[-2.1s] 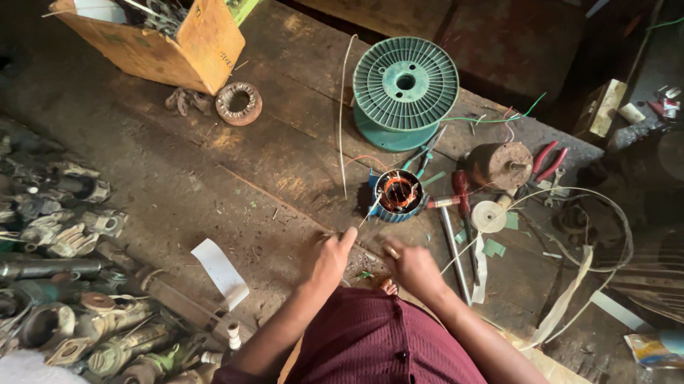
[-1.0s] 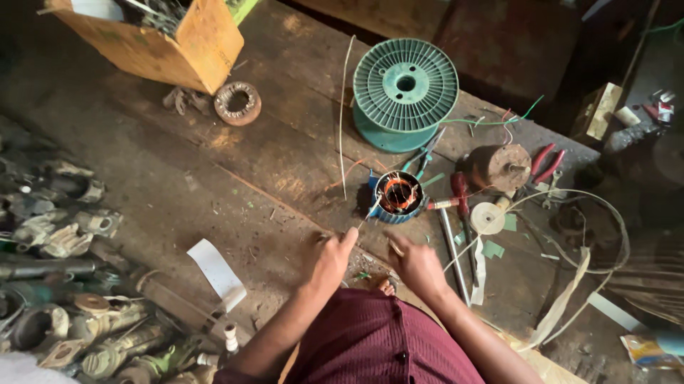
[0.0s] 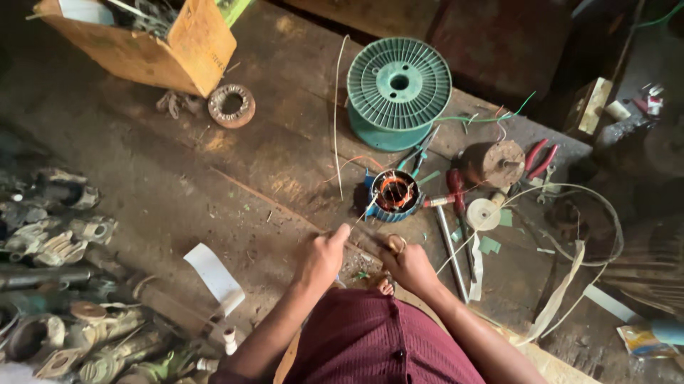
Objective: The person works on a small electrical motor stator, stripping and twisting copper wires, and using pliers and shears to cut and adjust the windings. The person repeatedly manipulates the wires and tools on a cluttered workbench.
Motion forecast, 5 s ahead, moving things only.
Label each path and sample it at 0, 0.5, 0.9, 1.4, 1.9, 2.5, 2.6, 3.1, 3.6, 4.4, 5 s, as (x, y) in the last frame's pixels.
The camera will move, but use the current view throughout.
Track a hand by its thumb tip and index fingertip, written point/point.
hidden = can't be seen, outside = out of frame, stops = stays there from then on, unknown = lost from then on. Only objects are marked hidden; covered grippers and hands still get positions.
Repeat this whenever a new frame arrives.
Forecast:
small blue motor stator with copper windings: (393, 195) (393, 195) (393, 195) (393, 195) (393, 195) (393, 195) (393, 195) (393, 195) (393, 195) (386, 194) (380, 198)
brass-handled shears: (389, 242) (389, 241) (397, 235) (387, 244) (397, 237) (389, 244) (380, 247) (389, 243) (396, 254) (470, 280) (438, 269)
left hand: (341, 237)/(347, 231) (345, 234)/(346, 235) (356, 239)/(357, 238) (335, 237)/(346, 224) (354, 230)/(355, 229) (335, 239)/(343, 230) (339, 238)/(344, 232) (337, 236)/(340, 237) (334, 227)/(333, 227) (357, 185)/(360, 170) (371, 216)/(371, 223)
right hand: (383, 250)/(379, 233) (386, 250)/(383, 233) (390, 247)/(387, 234) (383, 250)/(376, 230) (390, 243)/(388, 223) (385, 248)/(381, 232) (381, 256)/(375, 239) (385, 248)/(382, 227) (392, 261)/(387, 249) (460, 291)/(460, 273) (426, 272)/(432, 249)

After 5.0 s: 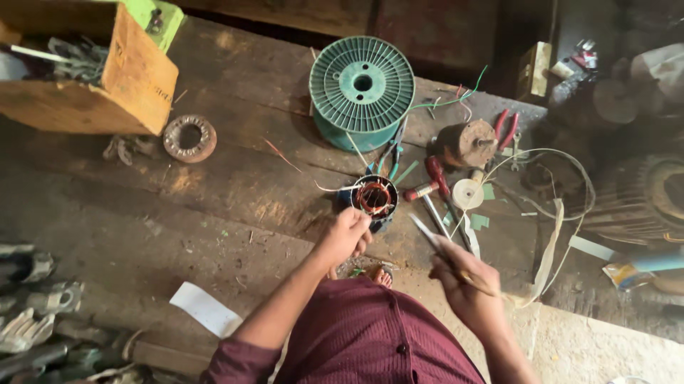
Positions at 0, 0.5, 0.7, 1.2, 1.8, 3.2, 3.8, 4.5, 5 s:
brass-handled shears: (449, 257) (395, 256) (402, 261) (398, 259) (401, 256) (417, 255) (403, 249) (406, 253) (402, 249)
left hand: (366, 219)/(367, 224) (356, 242)/(357, 239) (356, 243)/(356, 240) (361, 244)/(360, 242) (360, 248)/(361, 248) (368, 248)/(367, 247) (369, 245)/(366, 246) stops
right hand: (439, 263)/(437, 238) (393, 263)/(391, 242) (394, 267)/(390, 244) (398, 263)/(392, 244) (400, 264)/(391, 245) (409, 258)/(403, 238) (406, 256)/(397, 239) (402, 257)/(393, 236) (401, 255)/(390, 236)

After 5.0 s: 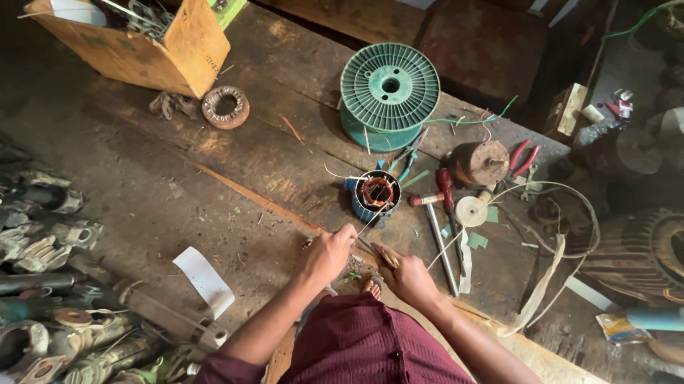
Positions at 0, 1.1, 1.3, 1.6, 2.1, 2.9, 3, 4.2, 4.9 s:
brass-handled shears: (385, 255) (392, 254) (396, 248) (399, 250) (386, 256) (391, 262) (389, 256) (390, 257) (384, 257)
left hand: (353, 239)/(350, 238) (353, 239)/(350, 237) (350, 239)/(347, 239) (359, 247)/(363, 250) (346, 242)/(346, 238) (350, 245)/(351, 246) (343, 244)/(345, 242) (343, 245)/(344, 243) (338, 245)/(344, 237)

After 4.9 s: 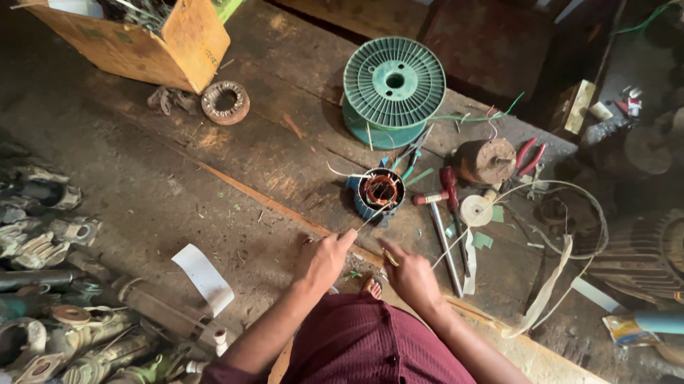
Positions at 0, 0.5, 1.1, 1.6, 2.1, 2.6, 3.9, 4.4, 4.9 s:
small blue motor stator with copper windings: (379, 194) (379, 194) (379, 194) (379, 194) (379, 194) (379, 194) (372, 199) (354, 204) (360, 201)
brass-handled shears: (388, 255) (398, 249) (386, 263) (379, 262) (385, 256) (387, 265) (451, 242) (454, 233) (454, 233)
left hand: (341, 243)/(347, 235) (348, 236)/(350, 238) (342, 246)/(345, 244) (337, 242)/(344, 235) (340, 246)/(347, 237) (342, 249)/(344, 247) (353, 211)/(350, 184) (333, 244)/(326, 225) (368, 215)/(368, 205)
right hand: (385, 258)/(381, 236) (391, 256)/(389, 239) (383, 267)/(379, 247) (387, 270)/(376, 238) (383, 266)/(379, 245) (381, 270)/(378, 251) (460, 259)/(461, 231) (431, 257)/(432, 255) (380, 234)/(379, 235)

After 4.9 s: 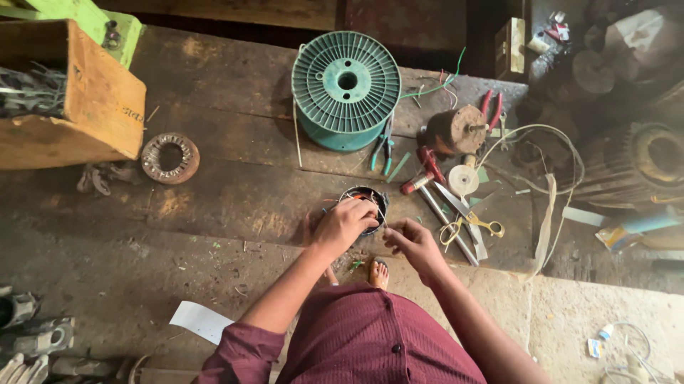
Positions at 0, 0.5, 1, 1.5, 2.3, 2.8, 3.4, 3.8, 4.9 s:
right hand: (389, 231)/(386, 230) (375, 237)/(376, 233) (374, 239)/(377, 234) (389, 236)/(383, 218) (383, 249)/(385, 230) (386, 239)/(383, 225) (401, 229)/(411, 203) (392, 234)/(380, 215) (397, 241)/(384, 222)

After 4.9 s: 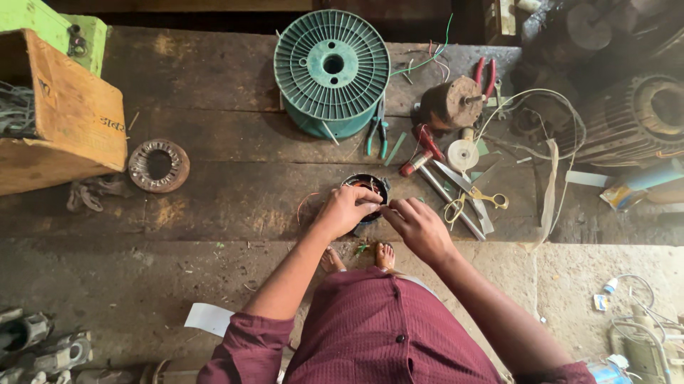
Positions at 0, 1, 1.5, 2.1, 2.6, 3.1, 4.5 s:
right hand: (396, 227)/(382, 209) (396, 224)/(379, 203) (384, 210)/(385, 218) (395, 227)/(383, 211) (417, 220)/(436, 196) (399, 224)/(384, 206) (399, 222)/(392, 210)

